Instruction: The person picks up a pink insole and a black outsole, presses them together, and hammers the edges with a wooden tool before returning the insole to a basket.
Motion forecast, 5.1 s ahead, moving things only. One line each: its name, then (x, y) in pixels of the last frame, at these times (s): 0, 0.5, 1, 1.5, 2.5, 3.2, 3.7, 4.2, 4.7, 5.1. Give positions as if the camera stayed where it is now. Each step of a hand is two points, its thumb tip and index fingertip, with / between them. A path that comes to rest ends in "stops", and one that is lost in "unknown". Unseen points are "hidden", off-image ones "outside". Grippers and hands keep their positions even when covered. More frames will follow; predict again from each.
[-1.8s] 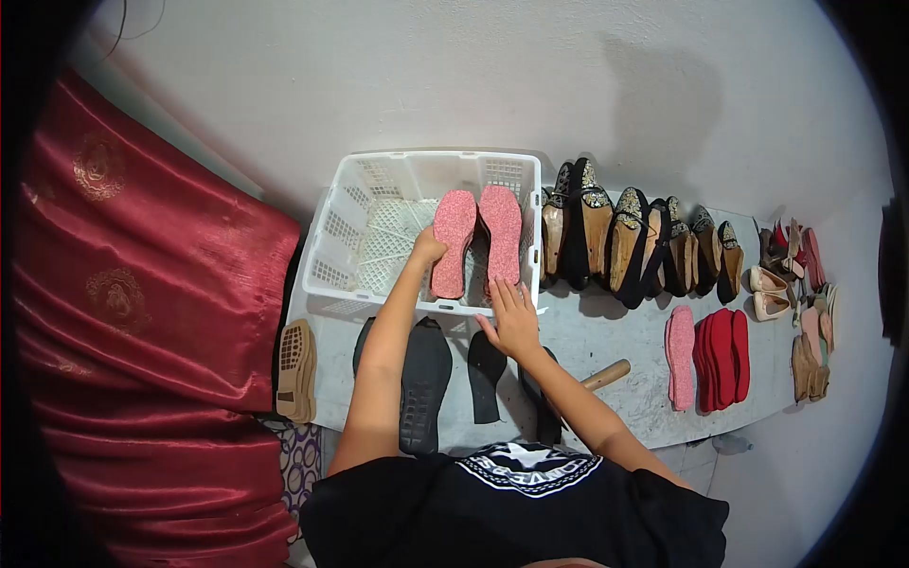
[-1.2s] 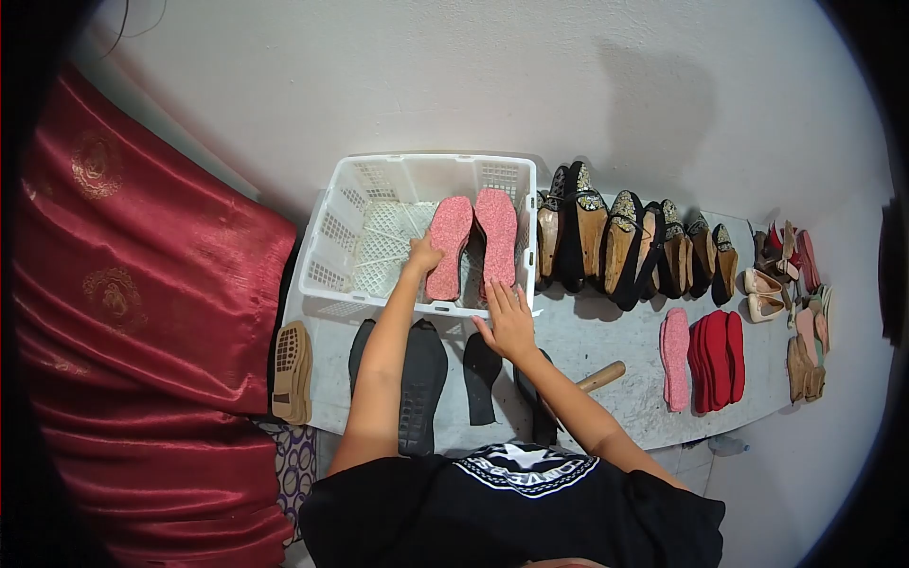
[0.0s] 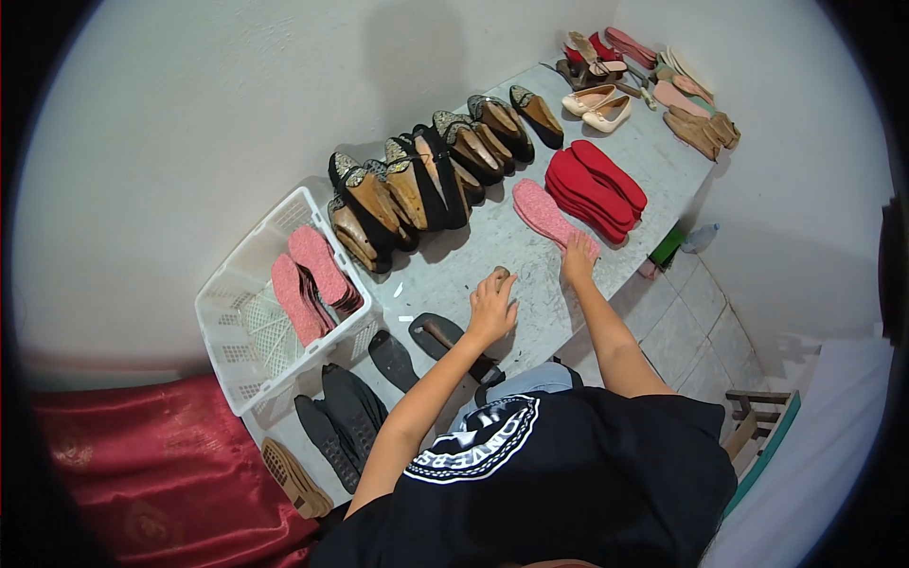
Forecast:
pink patterned insole: (548, 217) (544, 217) (540, 221) (436, 286) (414, 331) (418, 308) (410, 309) (374, 371) (367, 380) (367, 383)
black outsole: (393, 361) (393, 361) (393, 361) (393, 361) (393, 361) (382, 374) (376, 382) (354, 392) (359, 395) hidden
left hand: (516, 307)/(514, 275) (510, 312)/(506, 278) (507, 312)/(499, 280) (448, 307)/(451, 307) (412, 364)/(370, 369) (380, 382)/(353, 355) (321, 397)/(349, 347) (333, 407)/(348, 359) (333, 412)/(345, 356) (329, 410)/(340, 355)
right hand: (564, 254)/(573, 232) (561, 257)/(572, 232) (538, 254)/(557, 238) (466, 339)/(465, 301) (451, 369)/(441, 334) (446, 360)/(440, 324) (446, 367)/(434, 327) (439, 402)/(410, 363) (442, 405)/(409, 366) (445, 406)/(411, 367)

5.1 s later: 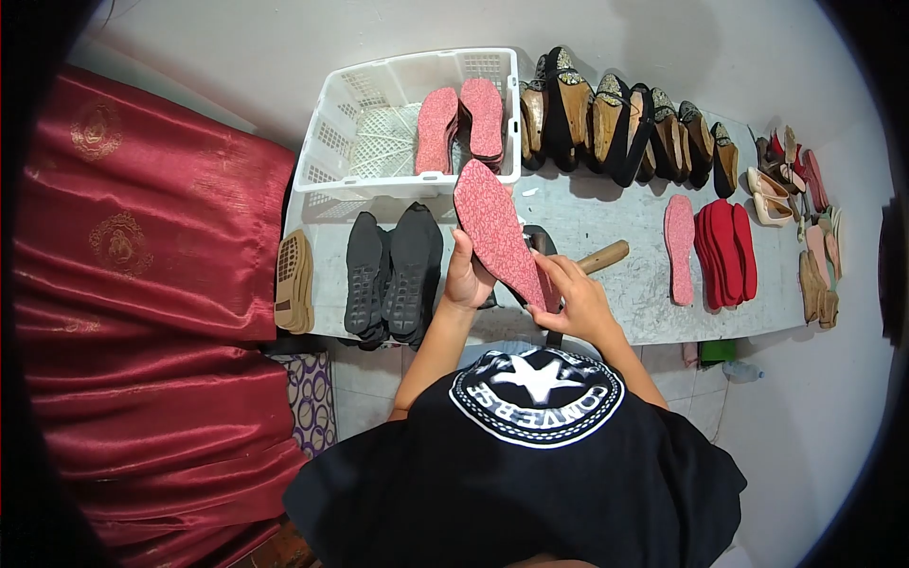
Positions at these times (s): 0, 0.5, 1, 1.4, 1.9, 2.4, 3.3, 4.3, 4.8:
pink patterned insole: (498, 234) (495, 246) (493, 246) (523, 213) (524, 223) (521, 308) (507, 320) (505, 329) (501, 332)
black outsole: hidden hidden hidden (498, 229) (496, 236) (489, 247) (476, 246) (491, 245) (496, 244)
hammer with wooden handle: (588, 264) (588, 264) (588, 264) (588, 264) (588, 264) (588, 264) (568, 229) (559, 318) (552, 316)
left hand: (448, 228)/(490, 191) (432, 220)/(465, 197) (437, 217)/(471, 200) (451, 205)/(413, 184) (433, 192)/(437, 168) (446, 207)/(486, 192) (407, 217)/(472, 186) (422, 215)/(494, 184) (421, 221)/(503, 189)
right hand: (534, 311)/(539, 254) (532, 312)/(535, 260) (539, 306)/(529, 267) (575, 268)/(530, 268) (567, 275)/(523, 276) (552, 269)/(538, 259) (554, 237)/(564, 212) (522, 324)/(529, 283) (509, 314)/(529, 283)

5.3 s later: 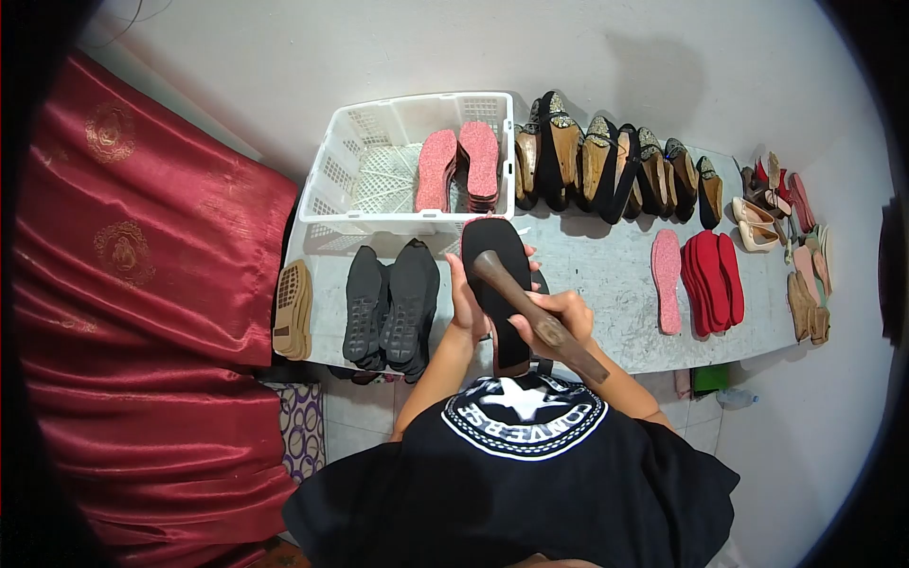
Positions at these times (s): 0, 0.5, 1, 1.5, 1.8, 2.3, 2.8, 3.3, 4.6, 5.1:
pink patterned insole: (504, 369) (499, 363) (506, 373) (504, 371) (504, 369) (503, 371) (497, 327) (491, 320) (496, 336) (506, 340)
black outsole: (496, 290) (501, 295) (502, 294) (494, 293) (493, 292) (490, 294) (460, 245) (444, 235) (473, 245) (475, 254)
hammer with wooden handle: (544, 324) (548, 299) (556, 291) (550, 305) (553, 324) (557, 330) (557, 344) (555, 351) (526, 330) (547, 315)
left hand: (438, 252)/(514, 235) (451, 252)/(520, 240) (449, 249)/(501, 232) (443, 249)/(505, 238) (442, 249)/(503, 237) (437, 261)/(497, 242) (398, 221)/(457, 188) (375, 222)/(435, 179) (408, 231)/(482, 195) (413, 235)/(486, 201)
right hand: (504, 316)/(531, 294) (514, 291)/(540, 272) (529, 278)/(552, 264) (531, 302)/(546, 286) (537, 320)/(552, 305) (534, 330)/(551, 312) (531, 340)/(550, 320) (525, 347)/(547, 329) (496, 318)/(519, 298) (516, 302)/(545, 285)

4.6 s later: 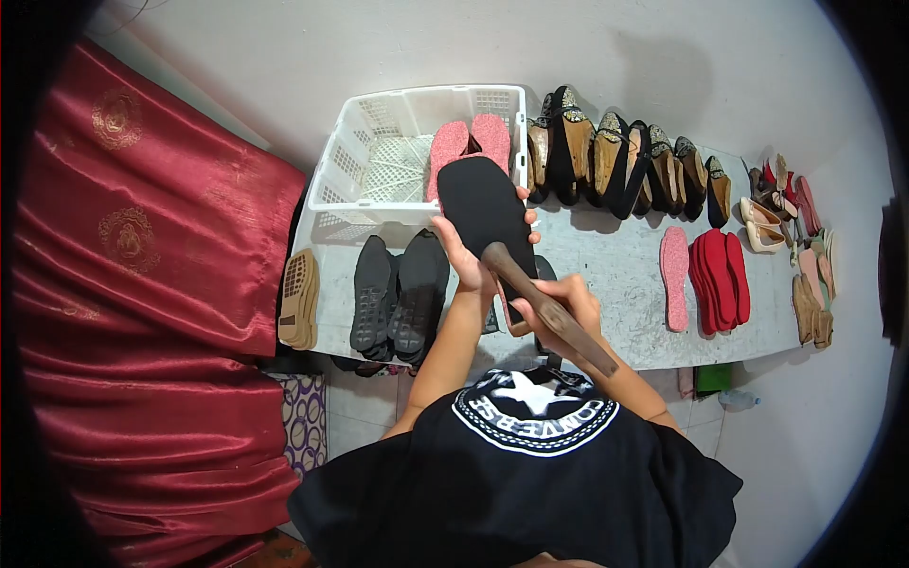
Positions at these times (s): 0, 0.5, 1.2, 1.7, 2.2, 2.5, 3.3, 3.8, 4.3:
pink patterned insole: (511, 324) (521, 329) (520, 336) (520, 346) (512, 349) (511, 341) (495, 291) (504, 312) (488, 260)
black outsole: (490, 231) (492, 241) (504, 248) (508, 256) (509, 261) (501, 254) (473, 215) (473, 239) (471, 251)
hammer with wooden handle: (551, 312) (568, 300) (558, 304) (560, 299) (571, 265) (569, 273) (552, 319) (588, 296) (569, 307)
left hand: (425, 216)/(500, 182) (429, 221)/(503, 189) (441, 218)/(521, 195) (446, 224)/(526, 206) (445, 229)/(505, 203) (441, 222)/(517, 201) (407, 193)/(473, 159) (420, 211)/(472, 189) (424, 230)/(446, 219)
right hand: (513, 306)/(537, 285) (533, 290)/(561, 273) (517, 295)/(545, 274) (519, 288)/(549, 267) (535, 248)/(566, 235) (533, 265)/(561, 251) (523, 323)/(543, 302) (543, 310)/(551, 289) (539, 317)/(518, 288)

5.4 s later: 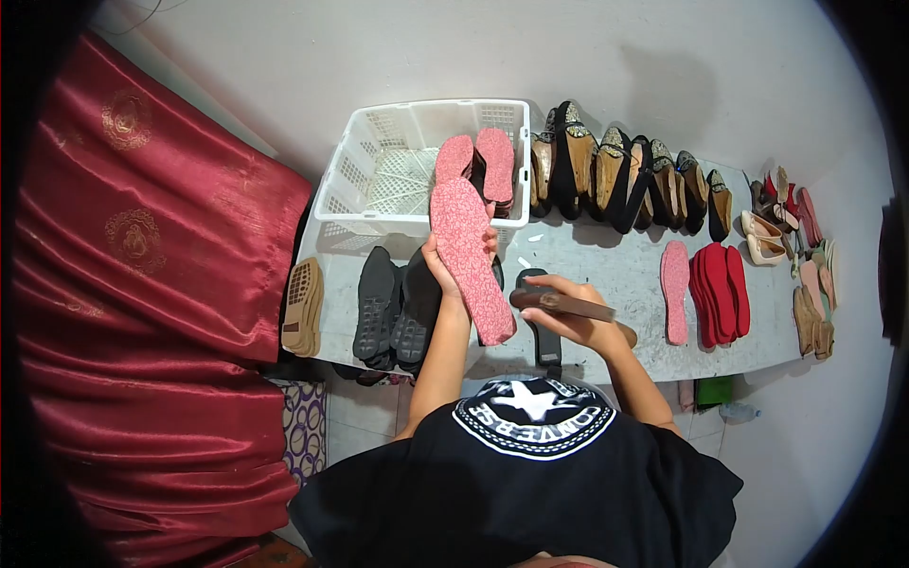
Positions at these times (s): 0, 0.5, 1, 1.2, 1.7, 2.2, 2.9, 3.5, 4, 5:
pink patterned insole: (469, 260) (503, 266) (510, 276) (508, 276) (507, 268) (491, 244) (467, 226) (474, 260) (488, 268) (465, 227)
hammer with wooden handle: (565, 304) (543, 306) (560, 267) (570, 265) (556, 285) (549, 313) (545, 342) (584, 300) (579, 305) (583, 299)
left hand: (430, 235)/(476, 205) (466, 233)/(523, 212) (477, 242)/(520, 216) (472, 240)/(509, 217) (470, 232)/(529, 210) (450, 216)/(506, 188) (423, 201)/(472, 164) (437, 235)/(480, 204) (453, 240)/(496, 214) (428, 201)/(473, 179)
right hand: (525, 319)/(530, 282) (511, 291)/(528, 271) (532, 255)/(551, 242) (540, 241)/(559, 229) (528, 278)/(551, 262) (518, 306)/(539, 286) (511, 340)/(525, 320) (541, 306)/(545, 283) (557, 314)/(543, 299) (501, 271)/(491, 265)

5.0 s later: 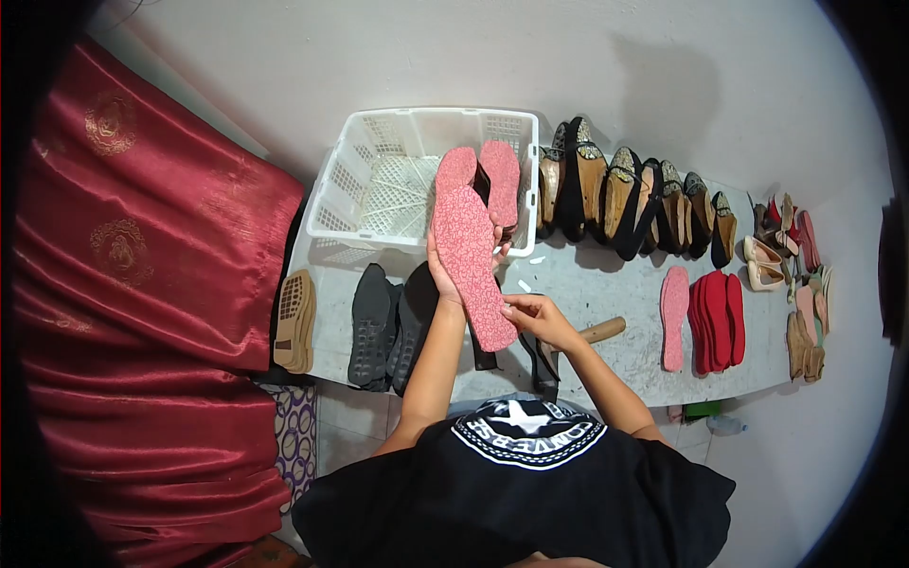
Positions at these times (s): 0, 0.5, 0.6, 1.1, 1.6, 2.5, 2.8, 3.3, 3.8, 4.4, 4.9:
pink patterned insole: (470, 266) (469, 232) (468, 229) (451, 181) (453, 187) (453, 195) (454, 190) (458, 176) (459, 190) stops
left hand: (431, 234)/(480, 210) (454, 213)/(460, 198) (461, 214)/(455, 194) (448, 167)/(439, 152) (453, 175)/(447, 162) (455, 187)/(436, 171) (469, 191)/(433, 163) (478, 182)/(439, 153) (620, 307)/(632, 272) (625, 370)/(645, 339) (621, 375)/(640, 343)
right hand: (506, 311)/(494, 301) (502, 287)/(493, 282) (498, 281)/(491, 275) (494, 229)/(492, 215) (489, 227)/(496, 207) (489, 228)/(493, 211) (490, 228)/(493, 211) (496, 229)/(497, 207) (627, 312)/(643, 294) (658, 357)/(681, 341) (657, 361)/(674, 345)

